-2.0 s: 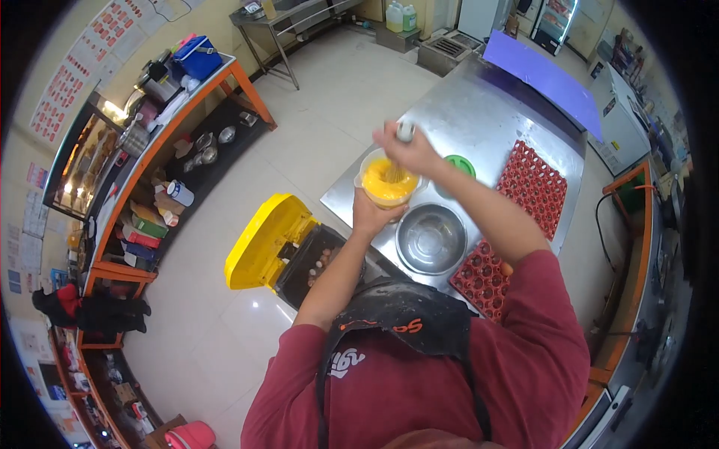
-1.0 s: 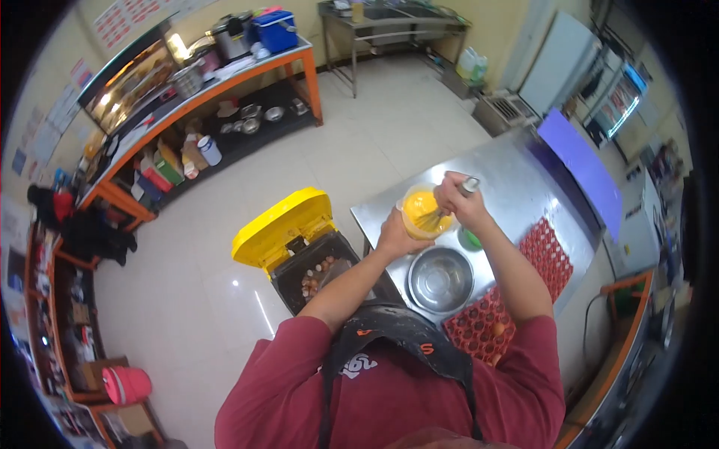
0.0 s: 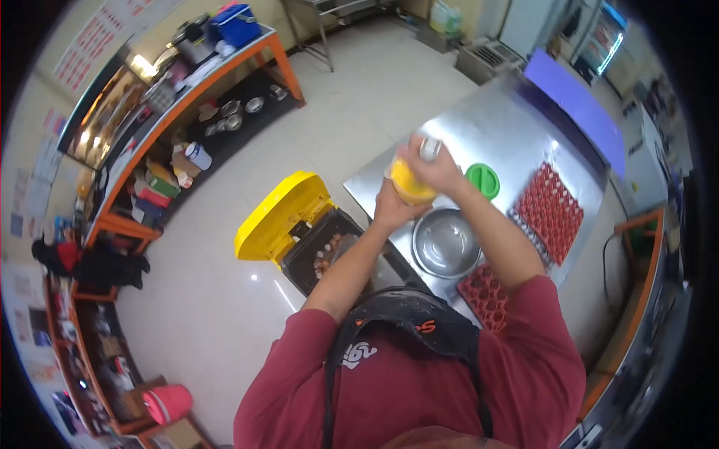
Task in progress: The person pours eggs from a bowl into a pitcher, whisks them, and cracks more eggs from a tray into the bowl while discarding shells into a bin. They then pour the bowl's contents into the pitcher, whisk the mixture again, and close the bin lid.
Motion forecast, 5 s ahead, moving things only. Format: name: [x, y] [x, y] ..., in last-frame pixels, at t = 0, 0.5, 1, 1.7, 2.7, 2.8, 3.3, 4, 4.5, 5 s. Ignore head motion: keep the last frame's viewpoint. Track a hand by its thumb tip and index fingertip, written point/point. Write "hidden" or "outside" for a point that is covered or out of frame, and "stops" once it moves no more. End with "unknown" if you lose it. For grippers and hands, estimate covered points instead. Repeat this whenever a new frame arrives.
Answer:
metal whisk: [422, 164] [424, 173] [447, 151] [419, 165] [448, 134] [424, 161] [453, 130] [428, 153] [438, 131] [451, 130]
right hand: [411, 143]/[417, 153] [418, 142]/[421, 151] [434, 121]/[434, 142] [412, 132]/[415, 142] [441, 102]/[435, 112] [424, 120]/[425, 131] [440, 98]/[430, 98] [430, 112]/[422, 115] [439, 77]/[426, 82] [457, 82]/[441, 88]

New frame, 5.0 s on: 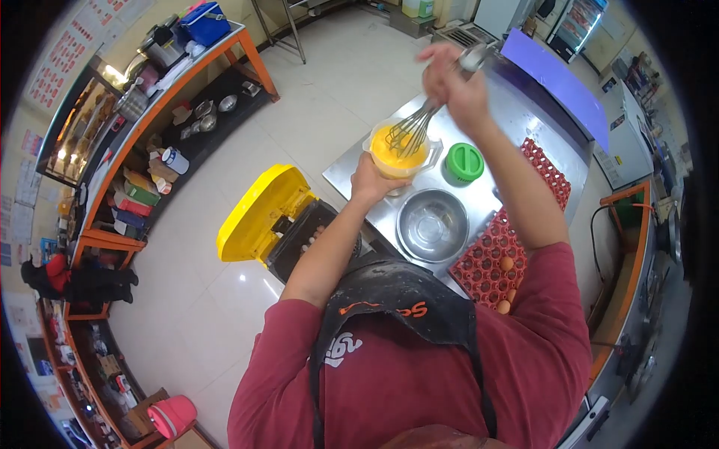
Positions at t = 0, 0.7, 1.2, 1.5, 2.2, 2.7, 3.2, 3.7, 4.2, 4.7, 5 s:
metal whisk: [433, 106] [427, 110] [400, 139] [404, 141] [427, 106] [413, 120] [434, 106] [422, 132] [414, 131] [405, 132] [413, 135]
right hand: [435, 55]/[419, 62] [418, 75]/[409, 84] [395, 102]/[393, 103] [398, 108]/[395, 111] [402, 86]/[397, 89] [407, 85]/[402, 85] [448, 54]/[433, 71] [415, 100]/[412, 116] [395, 104]/[395, 113] [392, 103]/[391, 104] [399, 114]/[397, 118]

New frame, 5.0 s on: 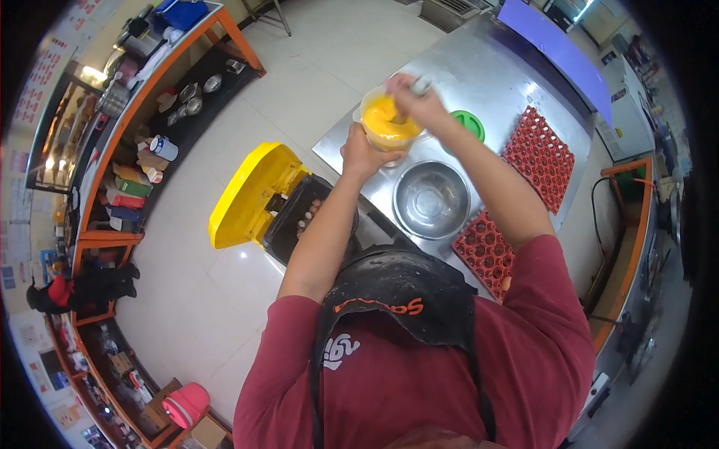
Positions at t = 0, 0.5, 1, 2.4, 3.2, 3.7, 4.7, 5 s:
metal whisk: [408, 104] [435, 71] [416, 106] [414, 86] [427, 66] [427, 54] [396, 107] [400, 105]
left hand: [403, 155]/[369, 127] [404, 156]/[373, 127] [403, 153]/[372, 125] [403, 154]/[372, 123] [403, 155]/[373, 127] [400, 159]/[371, 122] [232, 199]/[214, 195] [236, 200]/[217, 194]
right hand: [391, 82]/[389, 86] outside [412, 78]/[410, 89] [408, 49]/[404, 58] [427, 11]/[427, 35] outside/[417, 6] [377, 80]/[379, 88] [385, 81]/[386, 87]

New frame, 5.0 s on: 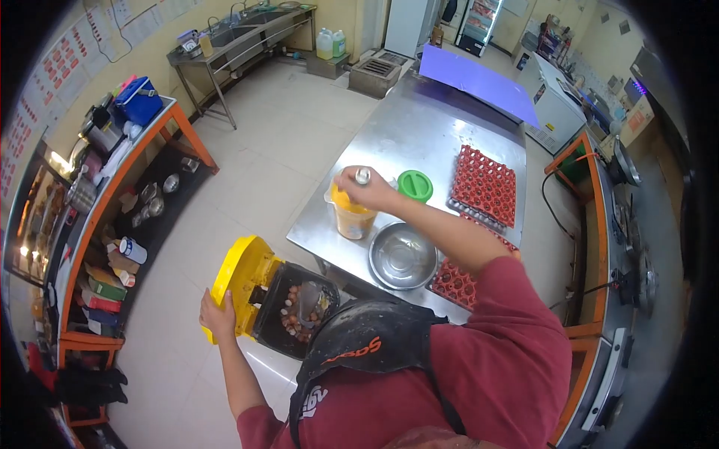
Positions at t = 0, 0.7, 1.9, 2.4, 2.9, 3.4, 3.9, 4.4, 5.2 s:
metal whisk: [361, 182] [364, 186] [376, 189] [376, 201] stops
pedal bin with yellow lid: [274, 301] [276, 302] [277, 302] [279, 305] [287, 308] [287, 308] [287, 308] [287, 308] [251, 248]
left hand: [227, 294]/[206, 290] [231, 296]/[209, 291] [242, 301]/[217, 295] [251, 305]/[226, 299] [348, 358]/[332, 359] [294, 410]/[293, 416] [276, 441]/outside [220, 357]/[222, 361] [220, 258]/[206, 254]
right hand: [346, 164]/[347, 169] [348, 167]/[351, 174] [367, 165]/[372, 163] [433, 244]/[433, 226] [444, 316]/[440, 312] [384, 340]/[390, 336] [369, 349]/[375, 346] [342, 348]/[355, 352] [262, 243]/[276, 257]

